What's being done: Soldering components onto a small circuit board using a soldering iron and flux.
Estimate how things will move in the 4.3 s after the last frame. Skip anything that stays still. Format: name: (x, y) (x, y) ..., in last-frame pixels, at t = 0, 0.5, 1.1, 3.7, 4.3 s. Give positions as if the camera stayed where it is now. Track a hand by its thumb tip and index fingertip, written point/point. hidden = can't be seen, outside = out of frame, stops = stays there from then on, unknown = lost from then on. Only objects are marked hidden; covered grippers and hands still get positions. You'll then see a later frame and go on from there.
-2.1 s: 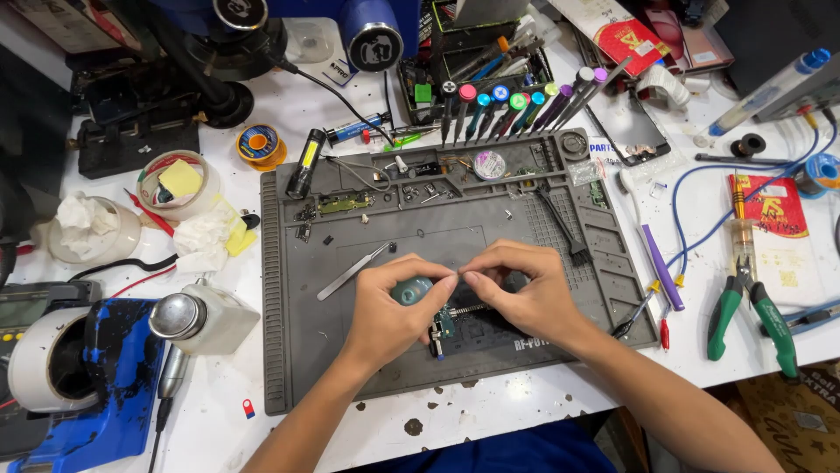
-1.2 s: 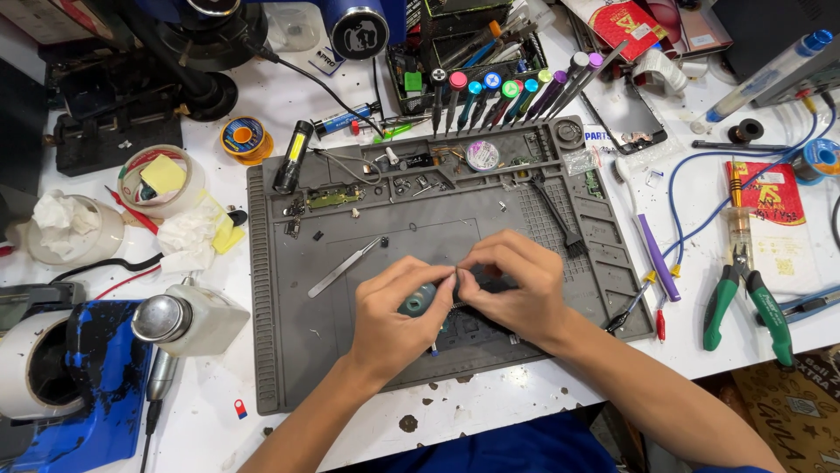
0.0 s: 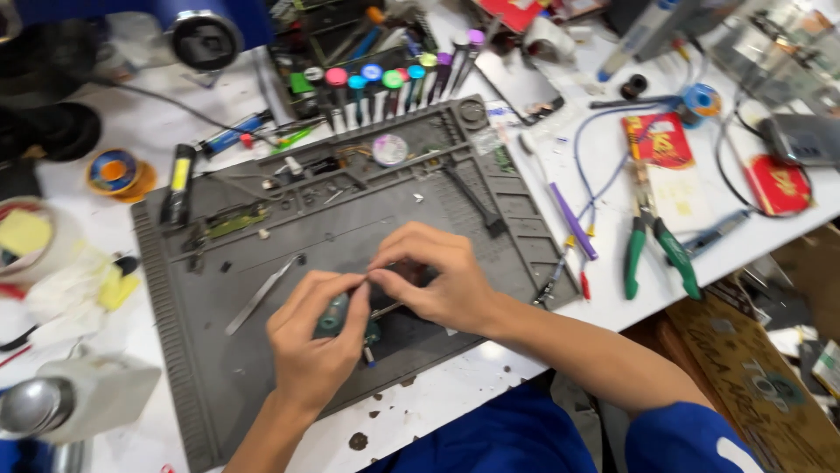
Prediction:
small teal needle-tip dispenser: (333, 314) (343, 316) (332, 312) (329, 383) (334, 370)
black soldering iron: hidden hidden hidden (557, 290) (493, 345)
left hand: (364, 283)/(364, 282) (363, 286)/(363, 281) (376, 294)/(366, 284) (352, 348)/(350, 355) (355, 341)/(353, 338)
right hand: (369, 276)/(371, 270) (375, 283)/(379, 275) (379, 276)/(385, 277) (575, 304)/(546, 270) (457, 340)/(456, 332)

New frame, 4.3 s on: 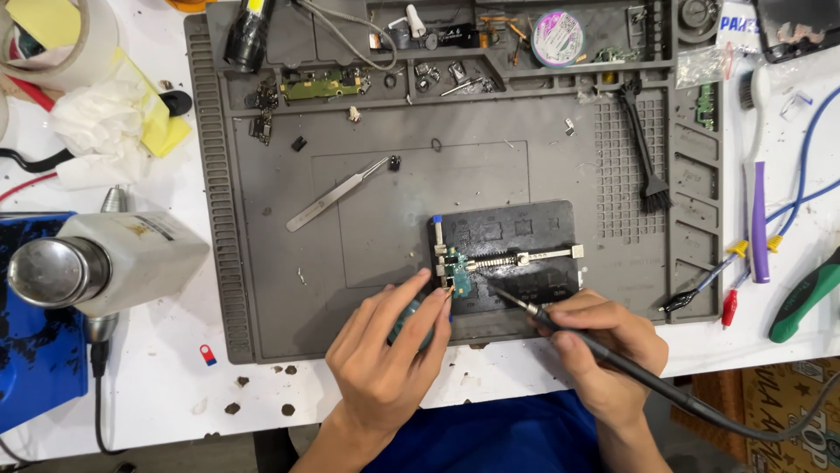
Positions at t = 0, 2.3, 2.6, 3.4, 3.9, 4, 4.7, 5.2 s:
small teal needle-tip dispenser: (411, 323) (392, 324) (410, 344) (410, 334) (416, 339) stops
black soldering iron: (606, 356) hidden (708, 327) (656, 300) (665, 308) (666, 306) (663, 302) (661, 300)
flux syringe with orange plunger: hidden outside (560, 325) (535, 291) (547, 298) (546, 299) (540, 302) (538, 302)
left hand: (442, 295)/(443, 294) (409, 295)/(413, 291) (424, 309)/(418, 318) (430, 300)/(427, 308) stops
right hand: (560, 331)/(557, 318) outside (809, 339)/(708, 313) (709, 292)/(650, 301) (723, 279)/(655, 304) (725, 280)/(656, 304) (722, 285)/(652, 305) (717, 282)/(650, 307)

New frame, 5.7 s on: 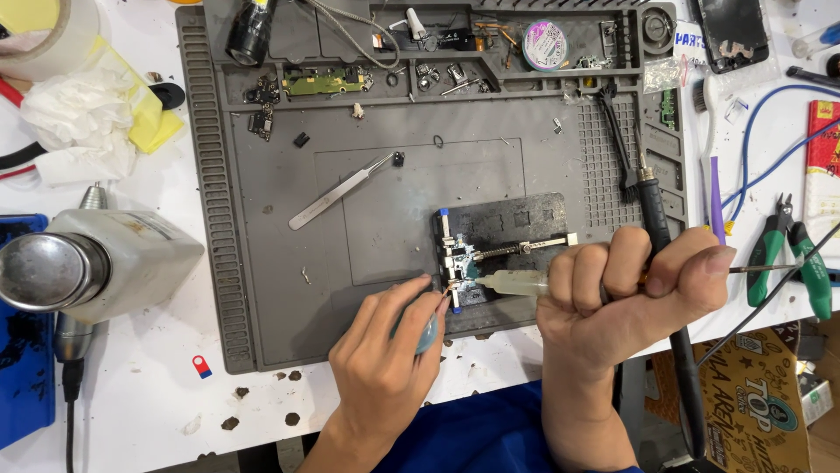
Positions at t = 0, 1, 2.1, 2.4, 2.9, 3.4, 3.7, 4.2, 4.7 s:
small teal needle-tip dispenser: (427, 332) (423, 336) (409, 334) stops
black soldering iron: (667, 273) (785, 345) (579, 341) (581, 340) (580, 343) (580, 340) stops
flux syringe with orange plunger: (558, 282) (686, 381) (554, 352) stops
left hand: (440, 293)/(436, 297) (434, 295)/(432, 300) (424, 294)/(419, 297) stops
right hand: (719, 258)/(653, 282) (708, 389)/(717, 399) (520, 316)/(505, 300) (523, 318)/(509, 298) (518, 317)/(502, 300) (517, 315)/(501, 297) (519, 313)/(504, 294) (515, 310)/(501, 291) (523, 310)/(509, 292)

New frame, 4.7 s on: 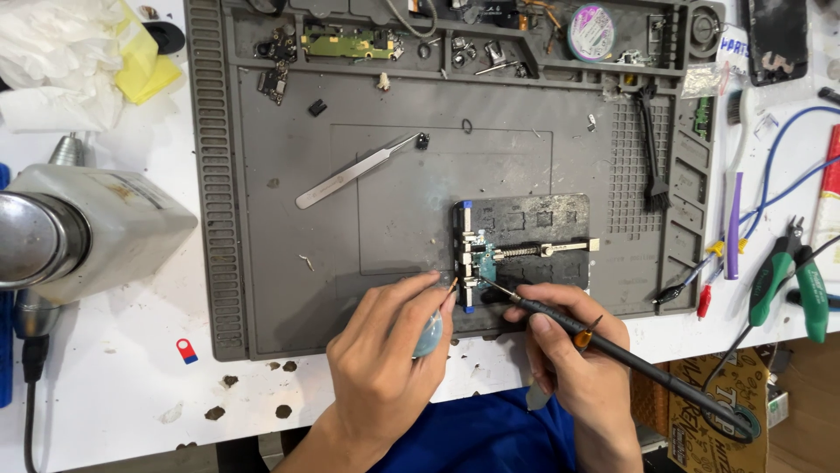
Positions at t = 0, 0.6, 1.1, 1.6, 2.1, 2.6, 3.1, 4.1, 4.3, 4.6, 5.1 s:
small teal needle-tip dispenser: (428, 334) (388, 305) (389, 293) (390, 283) (436, 342) (441, 338) (442, 339) (435, 334) stops
black soldering iron: (598, 343) outside outside outside (758, 358) (780, 344) (830, 327) (716, 253) (713, 256) (715, 256) (720, 261)
flux syringe with orange plunger: (568, 356) outside outside outside (691, 373) (671, 368) (664, 324) (585, 279) (586, 280) (587, 280) (589, 273)
left hand: (449, 291)/(443, 294) (406, 282)/(402, 279) unknown
right hand: (540, 313)/(525, 292) outside outside outside (679, 305)/(682, 291) (741, 304)/(738, 304) outside/(809, 329) (772, 251)/(709, 293) (771, 254)/(711, 295) (768, 255)/(712, 292) (769, 256)/(711, 287)

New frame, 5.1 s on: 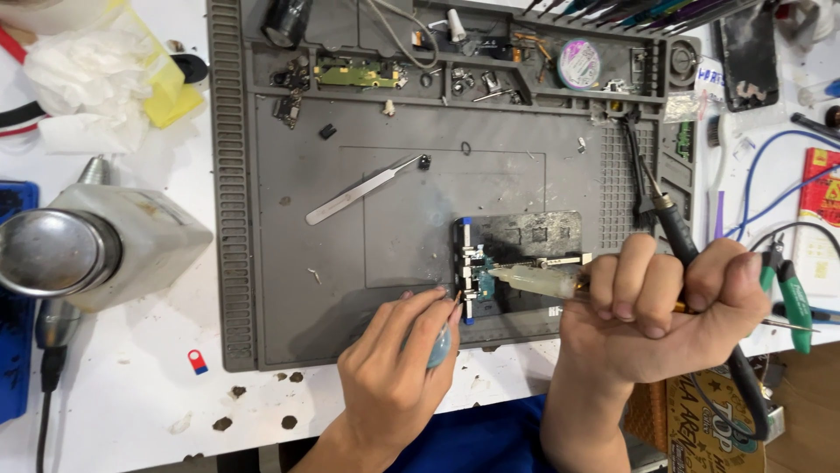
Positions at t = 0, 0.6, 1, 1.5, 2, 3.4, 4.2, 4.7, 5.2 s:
black soldering iron: (698, 276) (701, 279) (708, 285) (716, 282) (718, 293) (718, 313) (705, 323) (703, 322) (711, 324)
flux syringe with orange plunger: (583, 288) (586, 288) (591, 287) (603, 287) (603, 297) (598, 304) (588, 313) (586, 312) (592, 304)
right hand: (739, 271)/(692, 299) (739, 273)/(694, 300) (754, 268)/(694, 294) (758, 267)/(698, 300) (764, 282)/(704, 309) (765, 311)/(709, 328) (751, 330)/(694, 345) (749, 330)/(692, 344) (759, 329)/(696, 343)

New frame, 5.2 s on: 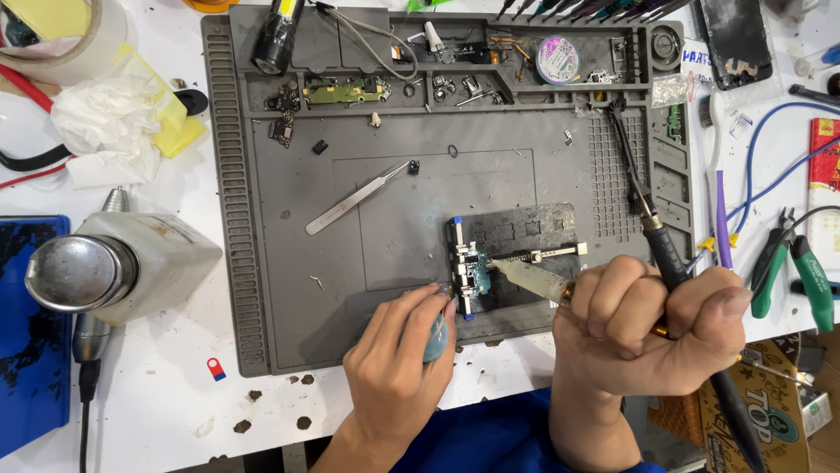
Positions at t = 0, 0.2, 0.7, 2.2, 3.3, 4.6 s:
small teal needle-tip dispenser: (436, 338) (436, 338) (436, 338) (436, 338) (437, 343) (434, 357)
black soldering iron: (686, 302) (687, 301) (689, 302) (685, 310) (826, 286) (752, 342)
flux syringe with orange plunger: (572, 292) (572, 292) (575, 290) (573, 304) (699, 274) (663, 197)
left hand: (449, 299)/(443, 300) (449, 299)/(444, 300) (448, 299)/(443, 300) (451, 302)/(446, 301) (453, 306)/(448, 306) (454, 320)/(454, 320)
right hand: (729, 303)/(675, 322) (729, 301)/(674, 317) (735, 301)/(680, 315) (731, 316)/(677, 340) outside/(838, 280) (773, 315)/(746, 291)

